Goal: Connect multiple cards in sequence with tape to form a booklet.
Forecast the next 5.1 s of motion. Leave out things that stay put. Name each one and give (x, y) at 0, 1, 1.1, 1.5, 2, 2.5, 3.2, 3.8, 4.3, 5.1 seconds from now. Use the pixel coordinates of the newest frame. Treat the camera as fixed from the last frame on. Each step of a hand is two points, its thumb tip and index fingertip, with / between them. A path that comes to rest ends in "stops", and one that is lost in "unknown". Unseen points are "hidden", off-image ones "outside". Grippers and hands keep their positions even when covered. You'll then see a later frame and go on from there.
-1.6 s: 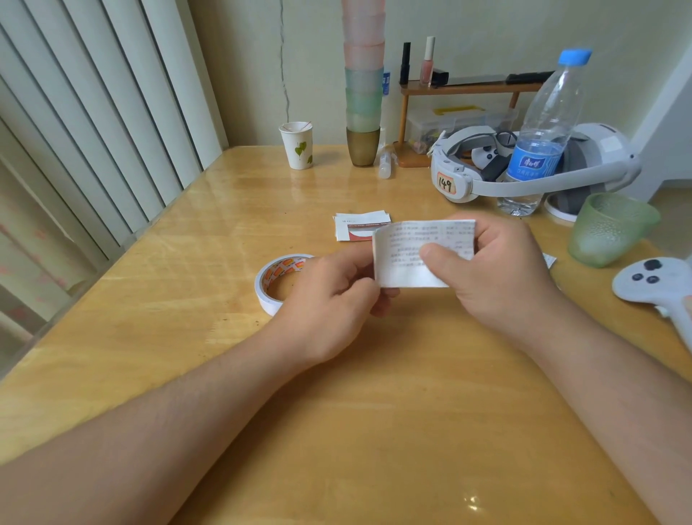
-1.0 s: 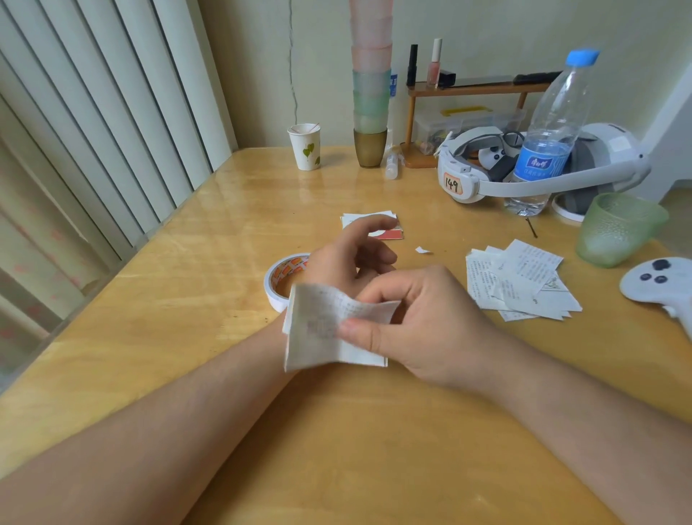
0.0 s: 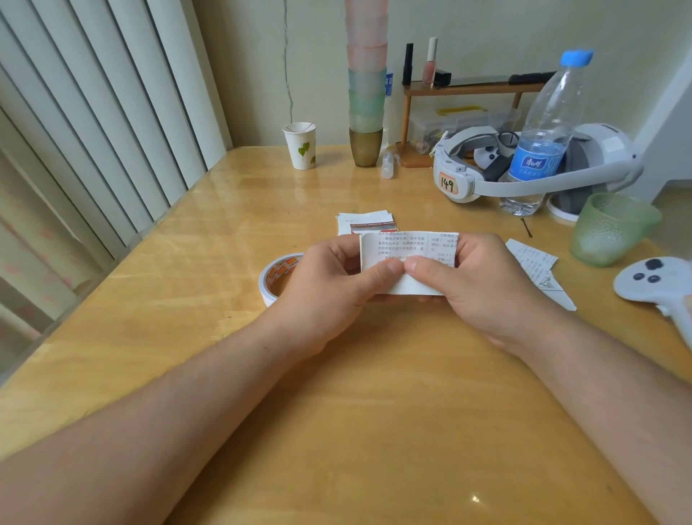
white printed taped cards: (409, 262) (401, 250) (404, 251) (386, 183) (364, 221) stops
white tape roll with orange core: (284, 279) (284, 279) (284, 279) (284, 279) (284, 279) (284, 279) (284, 279) (284, 279) (310, 279) (351, 269)
left hand: (394, 266)/(402, 250) (381, 244)/(391, 263) (385, 247)/(378, 276) (333, 221)/(342, 227) (325, 241)/(348, 235) (309, 248)/(346, 242) (373, 287)/(372, 298) (324, 268)/(348, 271) (326, 312)/(318, 287) (367, 289)/(371, 262)
right hand: (409, 263)/(397, 247) (409, 246)/(398, 239) (412, 249)/(401, 240) (403, 181)/(409, 177) (384, 213)/(384, 213) (376, 210)/(374, 196) (301, 373)/(288, 252) (382, 281)/(370, 282) (390, 284)/(370, 275) (385, 274)/(382, 271)

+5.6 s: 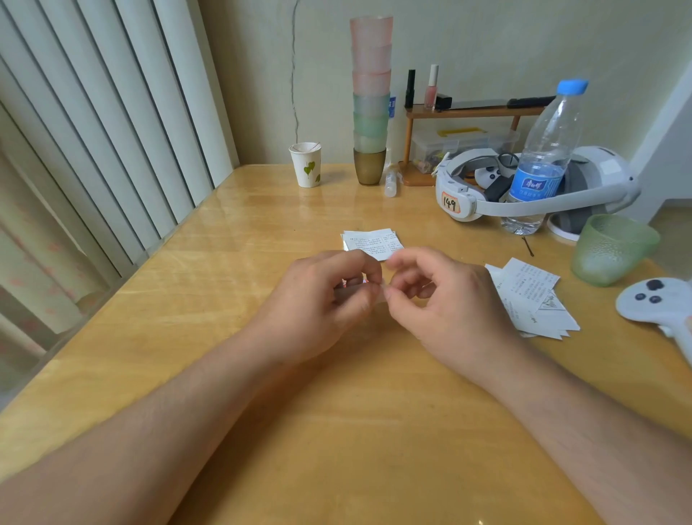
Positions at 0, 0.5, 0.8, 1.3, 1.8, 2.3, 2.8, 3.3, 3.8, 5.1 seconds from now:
white tape roll with orange core: (351, 289) (351, 289) (351, 287) (350, 285) (347, 289) (330, 293) (310, 293) stops
small piece of tape: hidden hidden hidden hidden (367, 276) (398, 262) (396, 251) (382, 252) (389, 265) (394, 277)
left hand: (372, 286)/(374, 288) (373, 285)/(370, 294) (379, 279)/(375, 293) (376, 273)/(373, 286) (355, 256)/(355, 267) (348, 302)/(362, 270) (387, 273)/(408, 257) (373, 256)/(383, 258) (384, 269)/(406, 283) (387, 309)/(415, 283)
right hand: (387, 290)/(386, 274) (386, 285)/(384, 288) (388, 280)/(389, 285) (388, 275)/(388, 281) (381, 284)/(380, 287) (402, 265)/(404, 260) (403, 260)/(405, 255) (399, 269)/(386, 249) (393, 272)/(389, 266) (400, 275)/(395, 266)

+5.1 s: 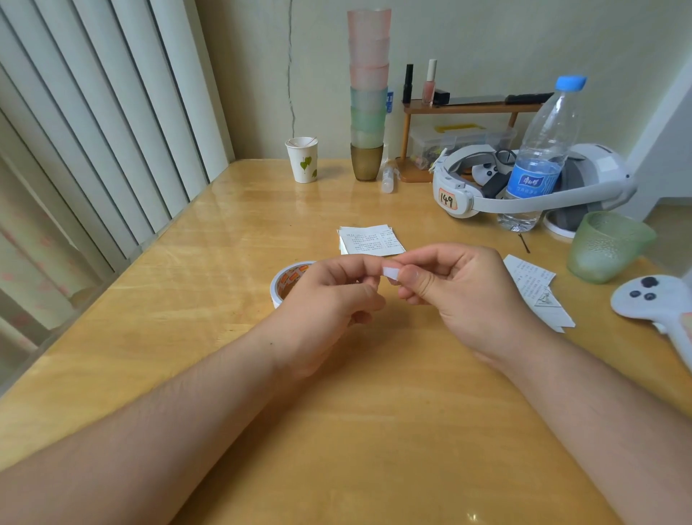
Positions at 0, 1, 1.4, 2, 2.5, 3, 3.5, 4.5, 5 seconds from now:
small piece of tape: (390, 273) (411, 254) (415, 254) (412, 253) (407, 250) (412, 252) (419, 256) hidden hidden
left hand: (383, 305)/(412, 279) (392, 327)/(415, 239) (394, 332)/(418, 241) (395, 327)/(417, 240) (390, 323)/(410, 240) (390, 326)/(413, 246) (388, 324)/(413, 255) (373, 311)/(399, 262) (409, 307)/(433, 281)
right hand: (396, 271)/(392, 262) (412, 259)/(411, 261) (416, 259)/(416, 268) (418, 262)/(419, 270) (427, 258)/(427, 263) (409, 259)/(415, 261) (425, 257)/(430, 265) (505, 243)/(488, 232) (504, 274)/(523, 248)

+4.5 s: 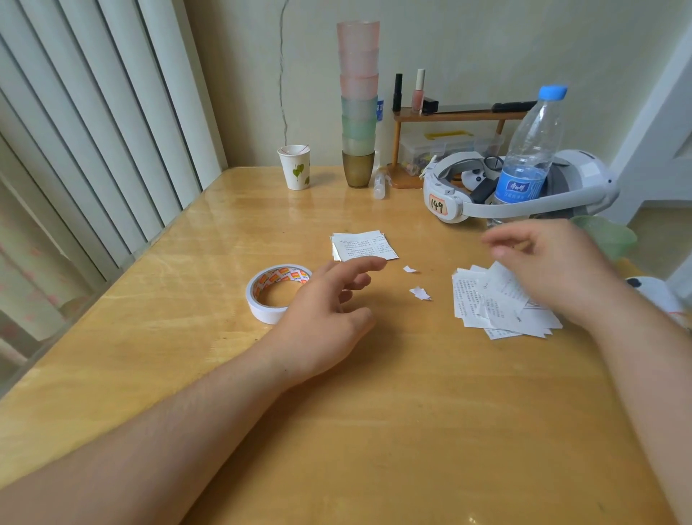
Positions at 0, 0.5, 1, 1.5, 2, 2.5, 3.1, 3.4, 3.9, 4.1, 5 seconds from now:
white card with printed text: (508, 286) (508, 286) (532, 266) (508, 257) (421, 265) (435, 278) (442, 280) (438, 285) (436, 280) (442, 276) (439, 273)
left hand: (366, 316)/(390, 267) (400, 312)/(423, 286) (406, 301)/(427, 267) (399, 307)/(418, 269) (393, 281)/(405, 249) (398, 283)/(415, 254) (414, 332)/(416, 282) (393, 300)/(414, 280) (391, 303)/(413, 282) (380, 303)/(421, 272) (379, 311)/(421, 266)
right hand: (493, 247)/(476, 237) (494, 278)/(511, 252) (498, 274)/(510, 243) (500, 230)/(501, 238) (429, 257)/(429, 256) (423, 272)/(412, 264) (429, 275)/(408, 271) (413, 280)/(402, 278) (421, 274)/(410, 271) (427, 263)/(417, 265) (428, 285)/(418, 271)

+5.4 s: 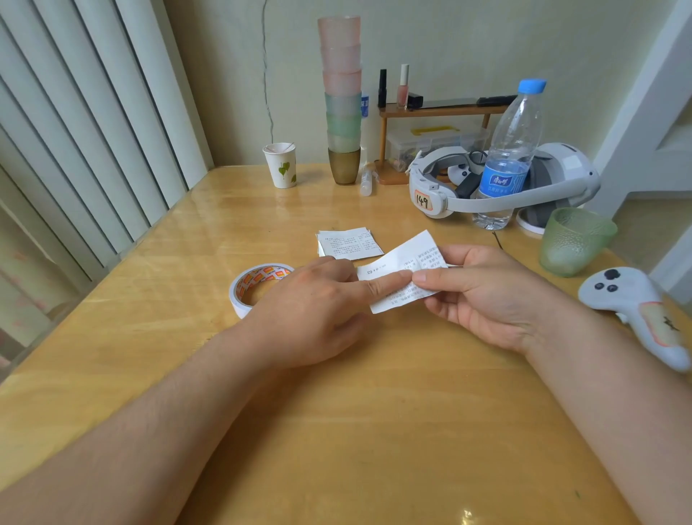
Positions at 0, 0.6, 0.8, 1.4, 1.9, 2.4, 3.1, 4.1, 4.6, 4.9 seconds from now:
white card with printed text: (404, 272) (406, 272) (407, 264) (412, 262) (415, 263) (418, 263) (403, 261) (394, 279) (389, 275) (388, 275)
left hand: (364, 312)/(404, 268) (366, 312)/(407, 265) (370, 317)/(409, 254) (369, 327)/(401, 238) (361, 290)/(405, 239) (370, 308)/(401, 231) (374, 254)/(373, 261) (366, 271)/(377, 265) (361, 280)/(365, 278) (365, 279)/(367, 278)
right hand: (411, 282)/(402, 262) (412, 278)/(402, 259) (414, 270)/(404, 251) (416, 264)/(402, 247) (415, 271)/(412, 254) (417, 269)/(399, 248) (406, 271)/(405, 244) (481, 294)/(482, 272) (481, 300)/(496, 269) (482, 298)/(494, 267)

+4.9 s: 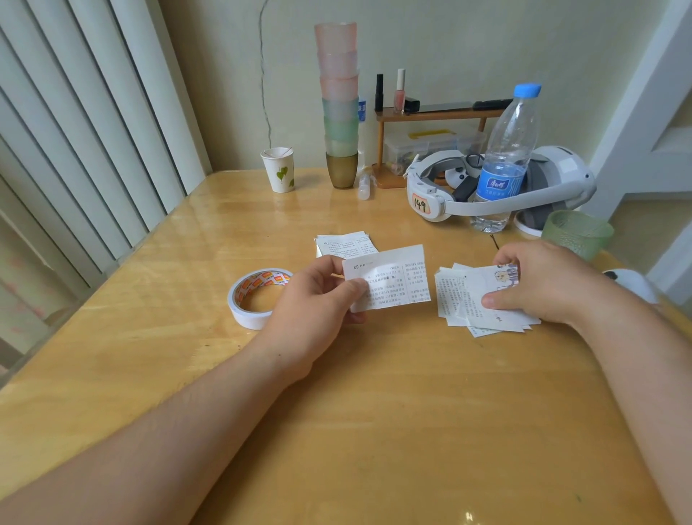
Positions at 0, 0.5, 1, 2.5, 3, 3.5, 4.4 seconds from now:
white card with printed text: (387, 279) (385, 272) (369, 265) (385, 254) (388, 277) (389, 278) (390, 283)
white printed card with red logo: (494, 294) (481, 224) (456, 248) (391, 285) stops
left hand: (364, 283)/(366, 282) (356, 281)/(361, 279) (345, 272)/(348, 266) (349, 274)/(375, 273) (341, 265)/(374, 268) (340, 267)/(373, 266) (362, 276)/(384, 281)
right hand: (481, 301)/(492, 270) (495, 222)/(494, 208) (465, 246)/(469, 228) (409, 272)/(409, 277) (408, 269)/(411, 279) (408, 264)/(407, 274) (405, 266)/(404, 269)

